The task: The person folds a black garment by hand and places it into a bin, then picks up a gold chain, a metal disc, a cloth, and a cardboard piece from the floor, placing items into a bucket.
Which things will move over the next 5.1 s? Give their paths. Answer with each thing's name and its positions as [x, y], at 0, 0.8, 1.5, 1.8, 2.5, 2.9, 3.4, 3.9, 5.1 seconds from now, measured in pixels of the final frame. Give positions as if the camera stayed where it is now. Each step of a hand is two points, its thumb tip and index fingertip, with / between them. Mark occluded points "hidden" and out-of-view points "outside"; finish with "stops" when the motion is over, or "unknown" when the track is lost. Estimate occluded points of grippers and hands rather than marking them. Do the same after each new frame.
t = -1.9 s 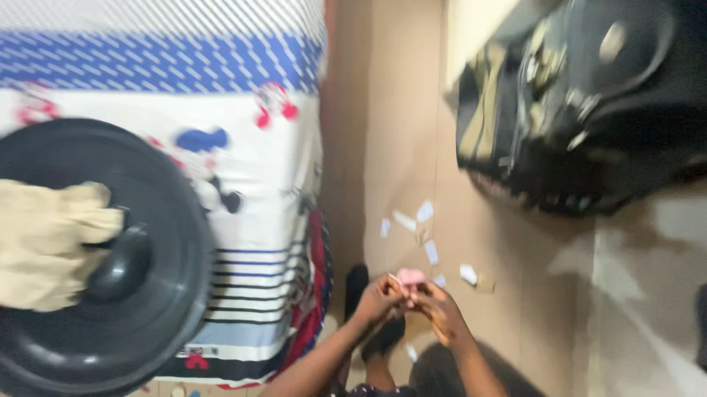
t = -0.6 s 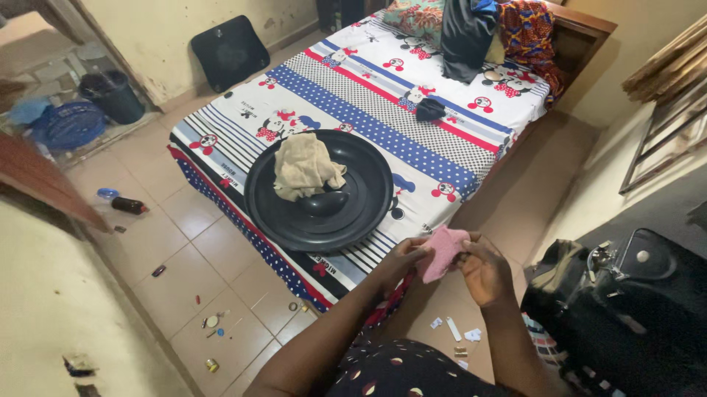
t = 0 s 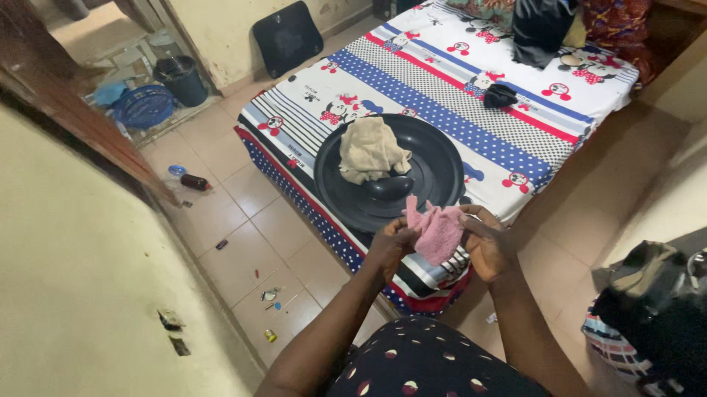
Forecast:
small pink cloth: [437, 232] [273, 228] [264, 190] [255, 168] [235, 124] [199, 115] [176, 117] [169, 86] [169, 26]
left hand: [420, 226]/[421, 220] [256, 233]/[256, 217] [244, 188]/[249, 186] [235, 158]/[242, 158] [222, 128]/[218, 122] [200, 118]/[195, 113] [173, 116]/[177, 114] [174, 89]/[163, 87] [158, 22]/[165, 24]
right hand: [466, 216]/[458, 209] [298, 221]/[297, 205] [275, 174]/[273, 173] [265, 150]/[262, 138] [243, 122]/[242, 121] [197, 111]/[197, 108] [170, 107]/[170, 101] [169, 75]/[173, 77] [179, 19]/[180, 24]

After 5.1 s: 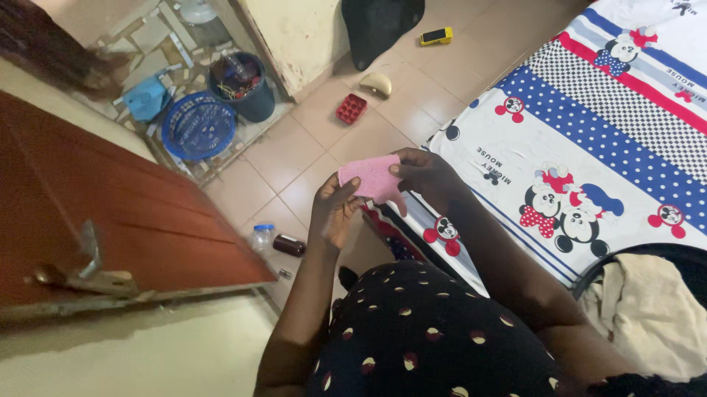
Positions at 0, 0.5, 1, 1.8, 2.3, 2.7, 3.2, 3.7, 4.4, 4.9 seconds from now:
small pink cloth: [372, 180] [313, 147] [300, 108] [324, 53] [268, 21] [208, 17] [151, 28] [155, 17] [195, 51] [229, 85]
left hand: [355, 180]/[357, 169] [284, 139]/[295, 133] [257, 87]/[280, 90] [283, 31]/[301, 35] outside outside [100, 12]/[118, 14] [112, 2]/[123, 4] [176, 47]/[185, 50] [219, 85]/[219, 86]
right hand: [396, 167]/[387, 166] [325, 133]/[322, 131] [309, 86]/[309, 88] [333, 27]/[331, 26] outside outside outside outside [191, 22]/[193, 31] [228, 65]/[229, 70]

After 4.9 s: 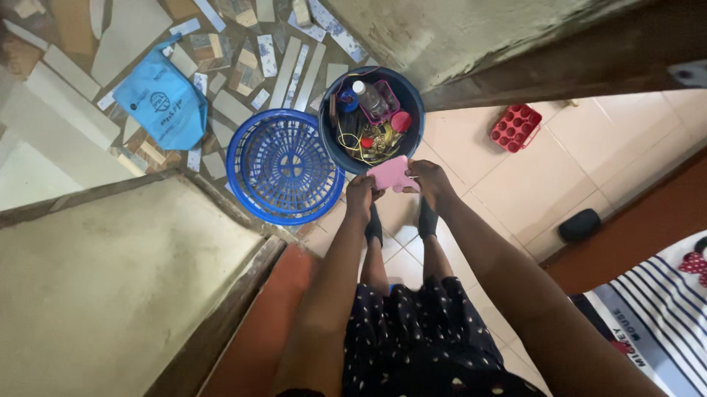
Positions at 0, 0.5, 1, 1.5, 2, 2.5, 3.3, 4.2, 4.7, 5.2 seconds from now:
small pink cloth: [391, 173] [393, 132] [393, 132] [393, 132] [393, 132] hidden hidden hidden hidden hidden
left hand: [373, 174]/[375, 176] [377, 163]/[380, 162] [429, 187]/[440, 182] [688, 303]/[696, 297] outside outside outside outside outside outside
right hand: [412, 164]/[406, 165] [411, 149]/[407, 154] [485, 189]/[468, 186] outside outside outside outside outside outside outside

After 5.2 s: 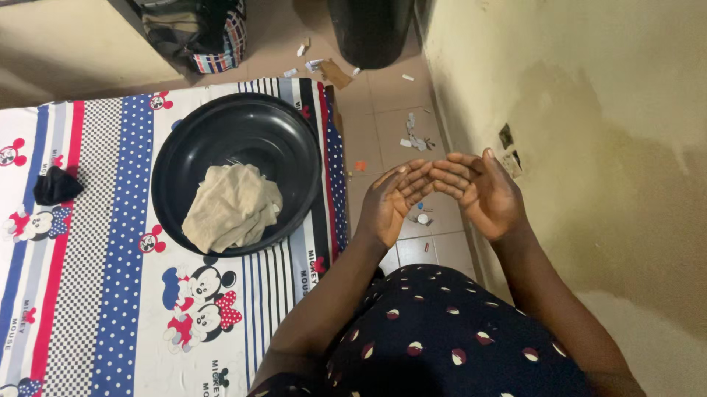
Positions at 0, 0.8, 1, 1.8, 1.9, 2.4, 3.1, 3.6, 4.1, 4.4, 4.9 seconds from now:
left hand: [400, 168]/[418, 163] [343, 37]/[361, 33] outside outside outside outside outside [288, 23]/[290, 23] [317, 61]/[320, 61] [324, 69]/[327, 69] [309, 69]/[308, 77]
right hand: [490, 149]/[450, 156] outside/[380, 17] outside outside outside outside outside [290, 10]/[293, 16] [332, 63]/[330, 66] [337, 69]/[336, 74] [314, 43]/[314, 44]

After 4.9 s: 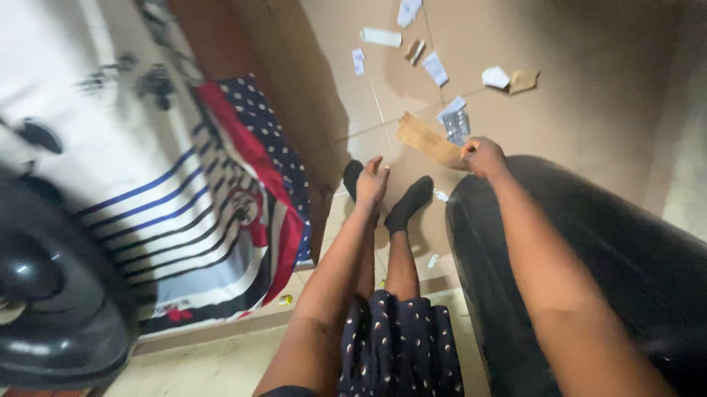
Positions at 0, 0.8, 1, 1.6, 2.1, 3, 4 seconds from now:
flat brown cardboard piece: [433, 142] [371, 166] [315, 172] [171, 380] outside outside outside
left hand: [389, 167]/[382, 155] [234, 334]/[235, 316] outside outside outside outside outside
right hand: [463, 153]/[462, 150] [466, 298]/[452, 255] [417, 337]/[394, 251] outside outside outside outside

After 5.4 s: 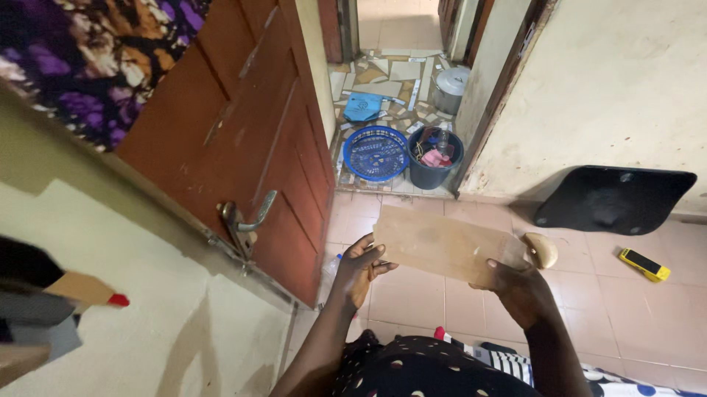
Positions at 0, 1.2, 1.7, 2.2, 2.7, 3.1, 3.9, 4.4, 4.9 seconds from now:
flat brown cardboard piece: [447, 246] [450, 103] [463, 65] [467, 67] [465, 112] [464, 132] [460, 147] [457, 155] [458, 156]
left hand: [381, 246]/[381, 235] [395, 106]/[400, 106] [418, 68]/[422, 71] [430, 76]/[433, 79] [438, 124]/[441, 124] [454, 143]/[458, 144] [449, 156]/[453, 157] [451, 160]/[453, 163] [445, 163]/[450, 163]
right hand: [492, 263]/[485, 245] [477, 105]/[477, 101] [488, 64]/[487, 64] [491, 61]/[487, 63] [483, 104]/[483, 104] [473, 132]/[475, 127] [463, 151]/[465, 147] [454, 159]/[462, 154] [462, 159]/[463, 156]

